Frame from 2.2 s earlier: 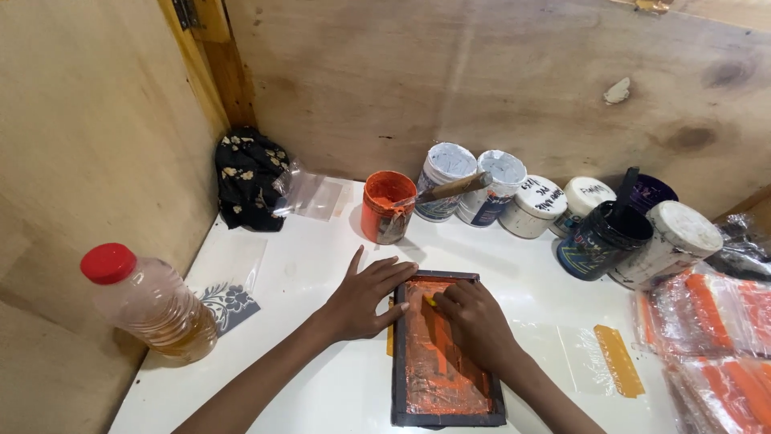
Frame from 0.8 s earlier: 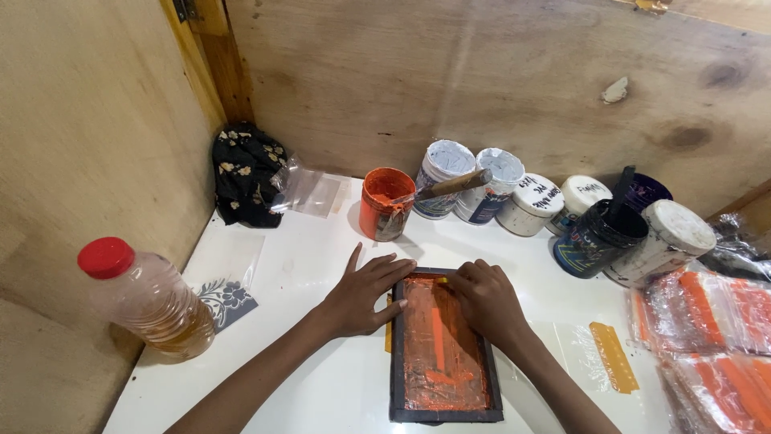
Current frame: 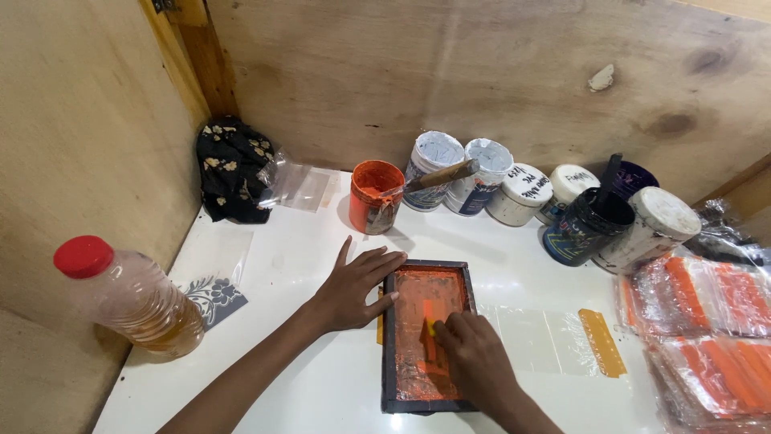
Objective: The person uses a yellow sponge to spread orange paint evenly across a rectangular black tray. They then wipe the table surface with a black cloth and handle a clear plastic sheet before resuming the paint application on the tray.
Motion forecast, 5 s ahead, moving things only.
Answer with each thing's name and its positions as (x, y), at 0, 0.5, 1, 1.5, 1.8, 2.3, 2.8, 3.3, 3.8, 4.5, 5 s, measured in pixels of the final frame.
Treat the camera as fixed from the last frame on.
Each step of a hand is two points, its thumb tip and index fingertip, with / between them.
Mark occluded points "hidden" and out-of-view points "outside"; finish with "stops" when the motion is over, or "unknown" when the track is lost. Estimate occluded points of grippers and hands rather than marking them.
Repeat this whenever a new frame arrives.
small yellow squeegee: (431, 327) (437, 353) (456, 299) stops
left hand: (397, 296)/(405, 255) (397, 297)/(406, 257) (396, 289)/(398, 250) (395, 288)/(380, 263) (401, 302)/(391, 271) (400, 300)/(397, 276) (398, 299)/(402, 275) (397, 297)/(400, 280) (395, 297)/(401, 281) (393, 298)/(397, 282) (394, 298)/(398, 276)
right hand: (442, 343)/(435, 327) (443, 368)/(440, 349) (475, 307)/(464, 294) (489, 304)/(472, 286) (489, 302)/(483, 272) (478, 308)/(472, 274) stops

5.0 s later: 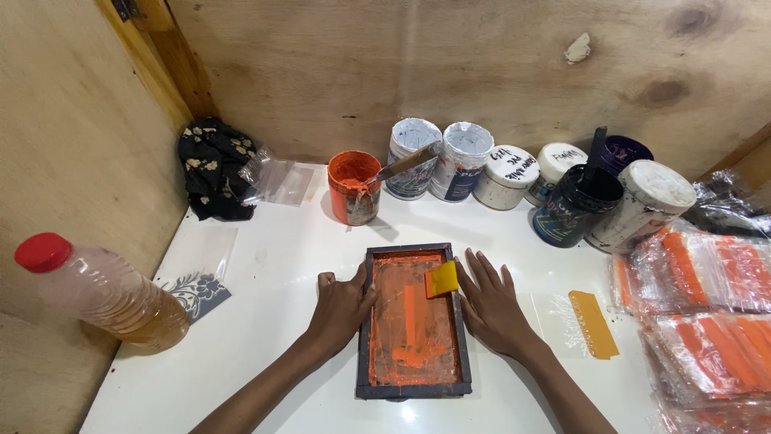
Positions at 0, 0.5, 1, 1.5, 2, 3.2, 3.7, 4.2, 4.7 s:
black rectangular screen frame with orange paint: (413, 321) (412, 320) (410, 320) (359, 297) (372, 299) (461, 305) (445, 318) stops
left hand: (371, 286)/(377, 264) (369, 286)/(378, 268) (372, 286)/(366, 267) (332, 263)/(324, 239) (340, 265)/(329, 242) (338, 266)/(347, 257) (336, 265)/(347, 256) (337, 265)/(347, 255) (387, 274)/(394, 249)

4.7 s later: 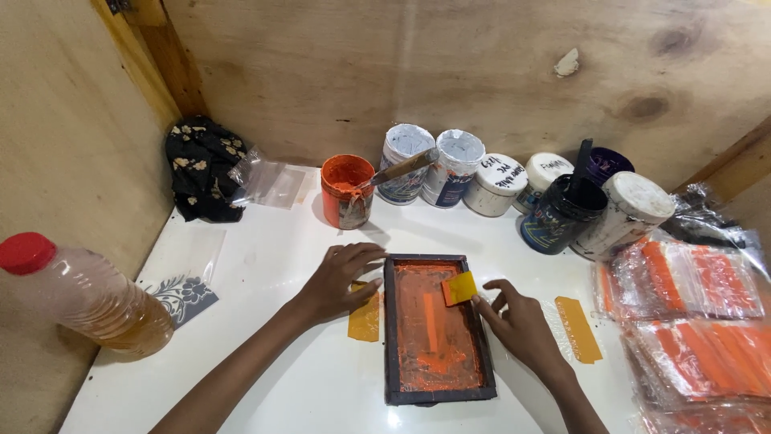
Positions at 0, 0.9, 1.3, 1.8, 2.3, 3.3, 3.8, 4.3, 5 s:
small yellow squeegee: (459, 288) (430, 266) (429, 264) (433, 291) (428, 281) (421, 299) (428, 338) (432, 353) (437, 359)
left hand: (379, 281)/(386, 256) (400, 294)/(407, 255) stops
right hand: (474, 300)/(482, 291) (454, 265)/(446, 255) (449, 269)/(445, 267) (448, 312)/(446, 293) (448, 279)/(443, 273) (445, 309)/(434, 298) (445, 358)/(438, 333) (452, 358)/(444, 346) (449, 347)/(435, 337)

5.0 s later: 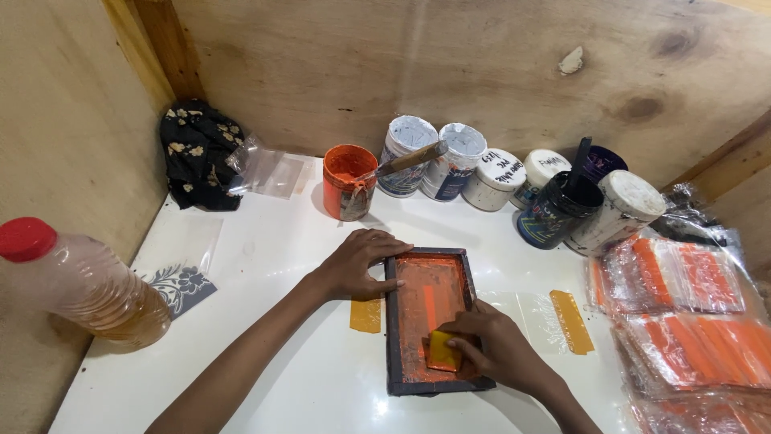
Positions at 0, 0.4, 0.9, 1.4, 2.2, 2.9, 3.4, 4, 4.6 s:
small yellow squeegee: (443, 351) (443, 349) (442, 305) (453, 289) (475, 278) (517, 307) (534, 280) stops
left hand: (404, 287)/(413, 247) (404, 286)/(413, 246) (404, 285)/(413, 246) (403, 284)/(410, 248) (405, 285)/(408, 248) (398, 252)/(386, 234) (397, 272)/(385, 263) (400, 265)/(391, 265) (399, 266)/(390, 264)
right hand: (451, 339)/(437, 329) (440, 349)/(440, 327) (433, 311)/(438, 297) (432, 288)/(434, 278) (457, 258)/(463, 242) (477, 259)/(474, 260) (473, 275)/(468, 262) (469, 281)/(467, 263) (464, 273)/(471, 268)

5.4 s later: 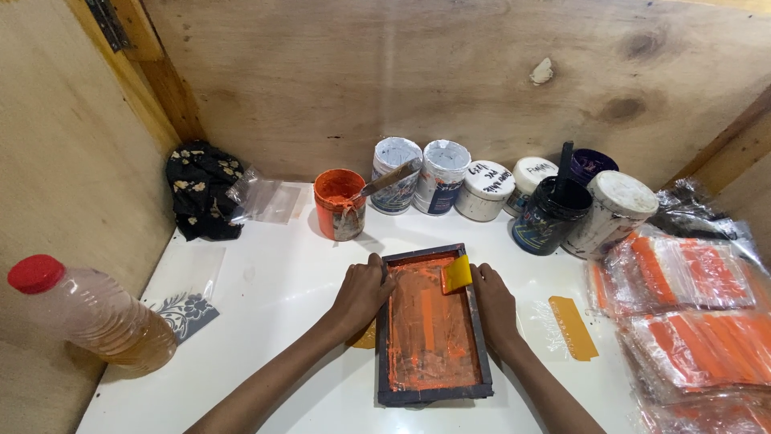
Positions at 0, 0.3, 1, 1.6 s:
black rectangular screen frame with orange paint: (430, 324) (430, 322) (417, 313) (378, 288)
left hand: (390, 276)/(383, 277) (389, 276)/(382, 275) (377, 261)/(367, 257) (334, 231)/(325, 233)
right hand: (457, 285)/(463, 280) (460, 274)/(460, 274) (467, 286)/(462, 275) (453, 328)/(445, 301)

